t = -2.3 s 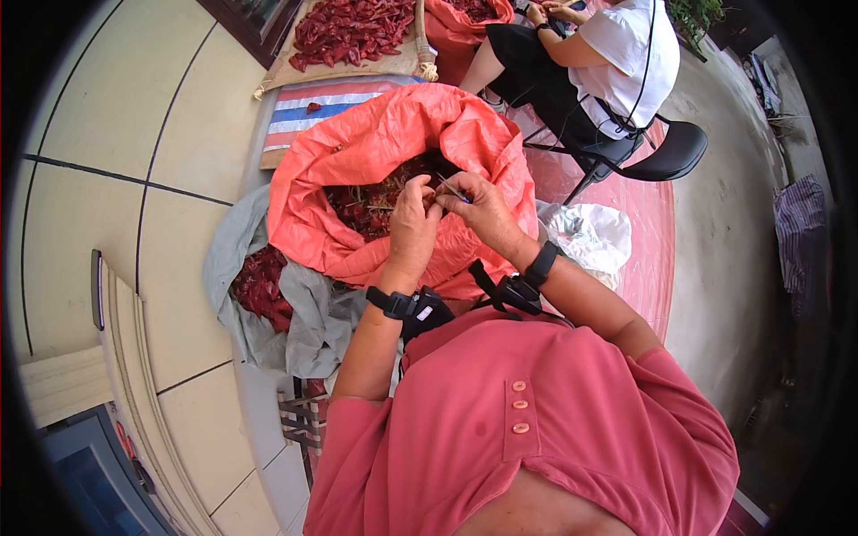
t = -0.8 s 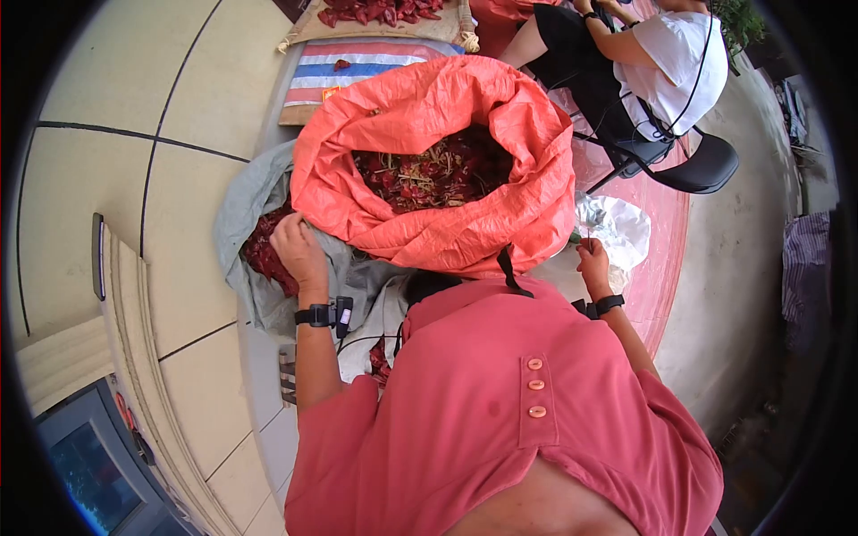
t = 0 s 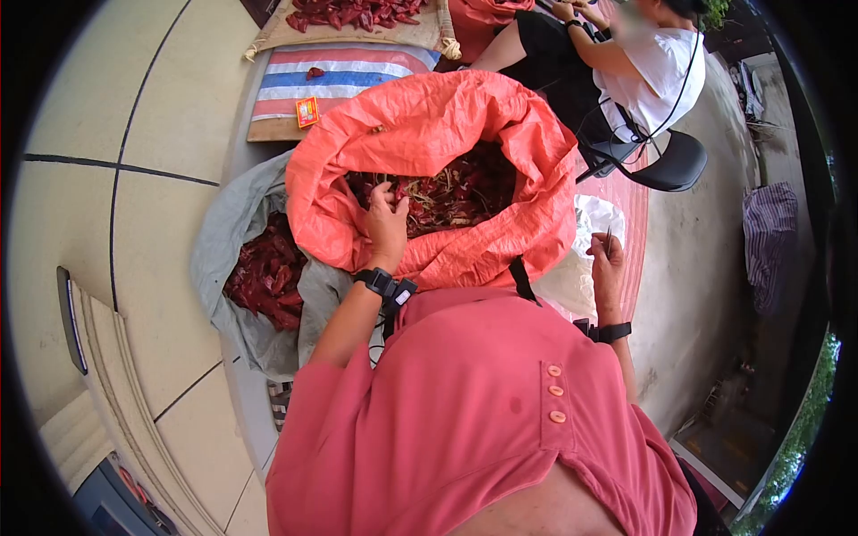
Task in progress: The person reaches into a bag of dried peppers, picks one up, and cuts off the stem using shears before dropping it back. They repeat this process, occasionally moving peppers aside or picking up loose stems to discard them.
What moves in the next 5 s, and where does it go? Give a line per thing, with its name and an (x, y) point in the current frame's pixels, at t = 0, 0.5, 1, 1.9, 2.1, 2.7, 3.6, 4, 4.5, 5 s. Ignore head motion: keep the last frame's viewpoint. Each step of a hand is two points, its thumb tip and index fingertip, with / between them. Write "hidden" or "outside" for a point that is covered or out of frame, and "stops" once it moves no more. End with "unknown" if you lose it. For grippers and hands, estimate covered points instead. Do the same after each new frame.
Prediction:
small metal shears: (607, 244) (515, 197) (518, 191) (487, 198) (493, 207) (518, 164) (597, 227) (583, 241) (594, 271) (586, 220)
dried red pepper: (397, 196) (471, 203) (484, 199) (480, 218) (486, 222) (483, 182) hidden hidden hidden hidden
left hand: (405, 198)/(389, 185) (480, 210)/(473, 198) (485, 207)/(480, 188) (477, 198)/(490, 202) (473, 192)/(491, 193) (479, 177)/(478, 188) (270, 285)/(263, 276) (379, 204)/(372, 184) (384, 184)/(367, 174) (426, 206)/(429, 206)
right hand: (592, 240)/(591, 236) (492, 205)/(493, 201) (492, 196)/(495, 197) (487, 203)/(488, 187) (487, 210)/(484, 191) (497, 172)/(499, 182) (587, 225)/(585, 228) (575, 239)/(573, 238) (587, 269)/(583, 271) (572, 219)/(569, 218)

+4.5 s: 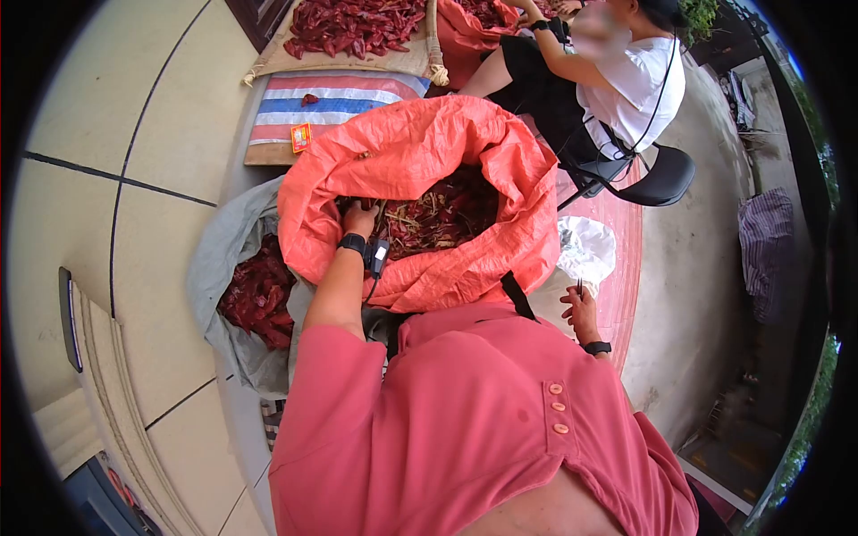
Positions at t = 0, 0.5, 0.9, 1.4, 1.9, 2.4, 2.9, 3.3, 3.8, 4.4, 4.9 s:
small metal shears: (581, 289) (565, 236) (480, 225) (499, 223) (514, 222) (509, 223) (561, 213) (538, 236) (571, 258) (529, 249) hidden
dried red pepper: hidden (405, 217) (432, 249) (473, 238) (475, 231) (444, 248) hidden hidden hidden hidden hidden
thin pepper stem: hidden hidden hidden hidden hidden hidden hidden hidden hidden (374, 249) (376, 215)
left hand: (373, 209)/(357, 199) (408, 228)/(412, 228) (423, 230)/(434, 232) (450, 274)/(439, 243) (488, 259)/(472, 230) (445, 256)/(434, 248) (248, 328)/(238, 326) (373, 233)/(366, 221) (360, 227)/(351, 224) (365, 235)/(369, 227) (390, 240)/(382, 235)
right hand: (573, 288)/(569, 289) (551, 236)/(548, 235) (463, 244)/(447, 220) (484, 249)/(477, 235) (486, 248)/(492, 234) (487, 245)/(485, 233) (545, 219)/(544, 224) (526, 246)/(525, 245) (559, 263)/(556, 262) (527, 264)/(519, 230) (498, 510)/(478, 520)

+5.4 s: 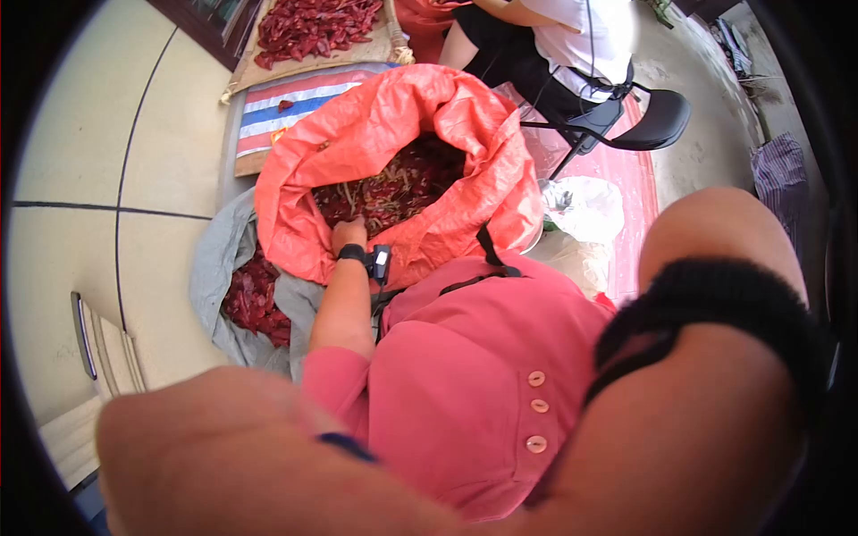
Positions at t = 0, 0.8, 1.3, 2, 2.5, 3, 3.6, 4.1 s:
small metal shears: hidden (457, 220) (465, 212) (499, 223) (499, 223) (476, 195) (425, 136) (412, 158)
orange woven sack: (398, 178) (398, 178) (398, 178) (380, 172) stops
dried red pepper: hidden hidden hidden hidden hidden (372, 189) (383, 168) (401, 168)
left hand: (359, 212)/(351, 225) (338, 228)/(325, 223) (230, 289)/(221, 282) (317, 115)/(315, 107) (360, 179)/(353, 169) (357, 219)/(365, 210) (376, 204)/(369, 182) (415, 174)/(409, 172)
right hand: (373, 473)/(350, 465) (454, 237)/(454, 237) (456, 226)/(456, 227) (488, 235)/(486, 234) (487, 234)/(484, 231) (463, 208)/(462, 204) (401, 149)/(406, 149) (411, 162)/(410, 155)

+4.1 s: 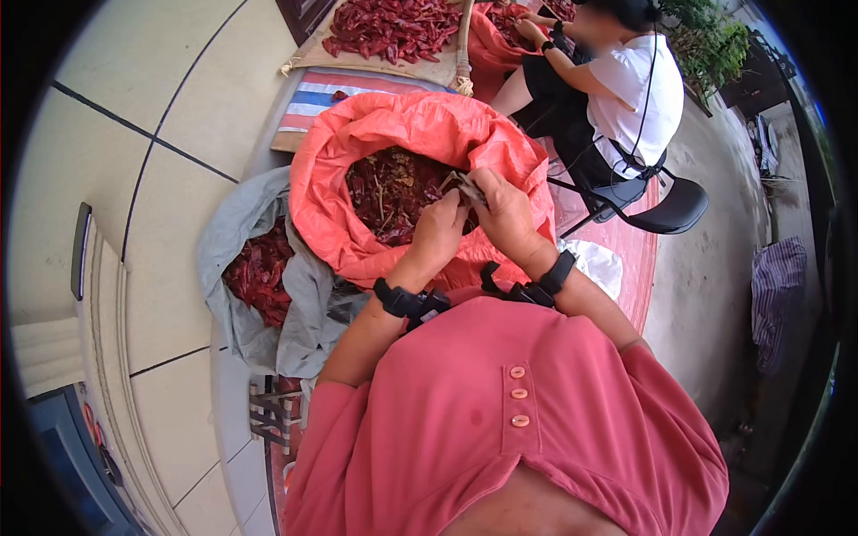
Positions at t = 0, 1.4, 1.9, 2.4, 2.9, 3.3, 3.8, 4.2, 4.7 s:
small metal shears: (472, 192) (606, 207) (579, 268) (590, 290) (520, 211) (500, 204) (508, 203) (496, 231) (585, 248)
dried red pepper: (456, 197) (320, 259) hidden hidden hidden hidden hidden hidden hidden
dried red pepper: hidden hidden hidden hidden (443, 212) (462, 212) (469, 223) (459, 236) hidden
left hand: (467, 206)/(462, 202) (329, 264)/(318, 246) (335, 246)/(335, 233) (388, 232)/(388, 224) (456, 224)/(446, 192) (470, 224)/(467, 196) (471, 231)/(463, 224) (463, 242)/(467, 231) (284, 257)/(269, 247)
right hand: (469, 195)/(471, 189) (588, 207)/(589, 204) (567, 268)/(566, 261) (581, 291)/(581, 284) (492, 227)/(489, 215) (471, 212)/(474, 202) (482, 208)/(482, 213) (491, 205)/(486, 211) (578, 243)/(578, 248)

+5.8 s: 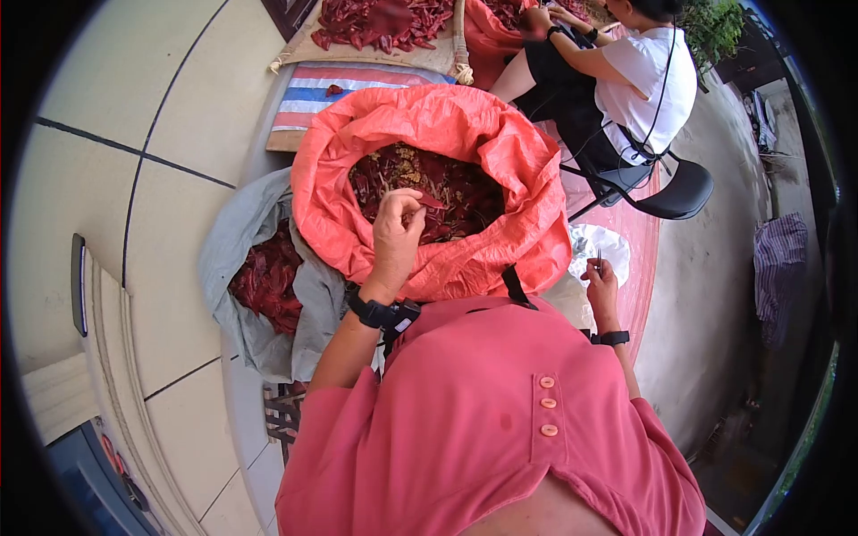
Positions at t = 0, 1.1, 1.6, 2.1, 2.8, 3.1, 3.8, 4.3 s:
small metal shears: (599, 265) (599, 298) (538, 215) (500, 207) (506, 207) (509, 208) (555, 237) (568, 241)
dried red pepper: hidden hidden (481, 217) (476, 217) (464, 185) (456, 196) (519, 228) (545, 237)
left hand: (421, 211)/(415, 208) (476, 210)/(481, 203) (479, 222)/(482, 214) (476, 231)/(474, 216) (469, 197)/(476, 166) (459, 205)/(461, 186) (515, 226)/(517, 218) (533, 234)/(530, 229)
right hand: (590, 266)/(587, 265) (591, 295)/(589, 291) (513, 224)/(517, 212) (482, 214)/(480, 210) (505, 197)/(510, 202) (505, 222)/(508, 205) (554, 253)/(554, 228) (575, 246)/(558, 252)

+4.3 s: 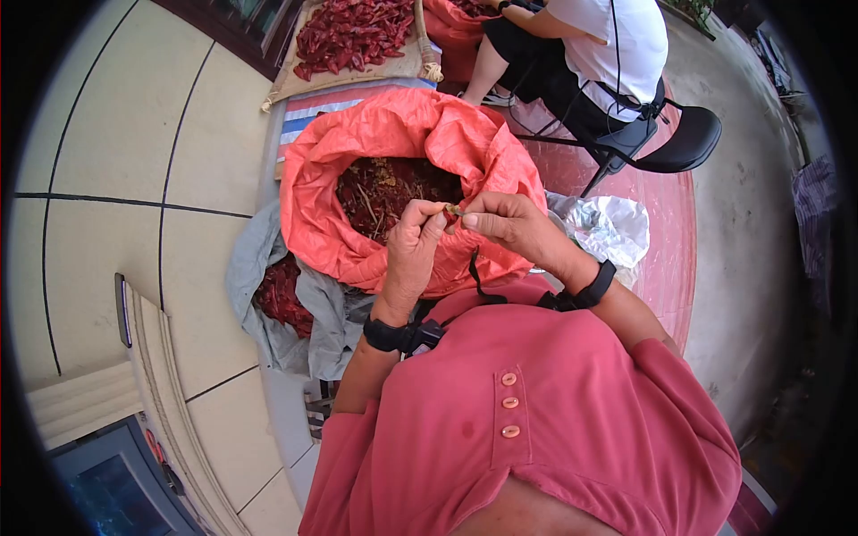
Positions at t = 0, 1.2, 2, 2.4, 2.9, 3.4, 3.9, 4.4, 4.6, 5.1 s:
small metal shears: (466, 213) (472, 223) (449, 204) (451, 212) (452, 207) (455, 212) (442, 208) (432, 209) (435, 209) (429, 201)
dried red pepper: (449, 214) (448, 222) (427, 200) (435, 209) (427, 203) (434, 208) (427, 204) (414, 209) (414, 206) (414, 199)
left hand: (441, 214)/(442, 210) (440, 221)/(445, 225) (429, 205)/(429, 202) (431, 215)/(438, 221) (422, 207)/(437, 209) (432, 215)/(440, 217) (425, 212)/(429, 209) (408, 211)/(420, 219) (407, 211)/(419, 215) (414, 207)/(418, 208)
right hand: (469, 217)/(463, 226) (465, 238)/(471, 217) (445, 214)/(456, 195) (450, 223)/(451, 210) (444, 216)/(450, 203) (444, 225)/(454, 203) (431, 222)/(440, 200) (420, 221)/(427, 208) (423, 222)/(433, 200) (420, 213)/(434, 199)

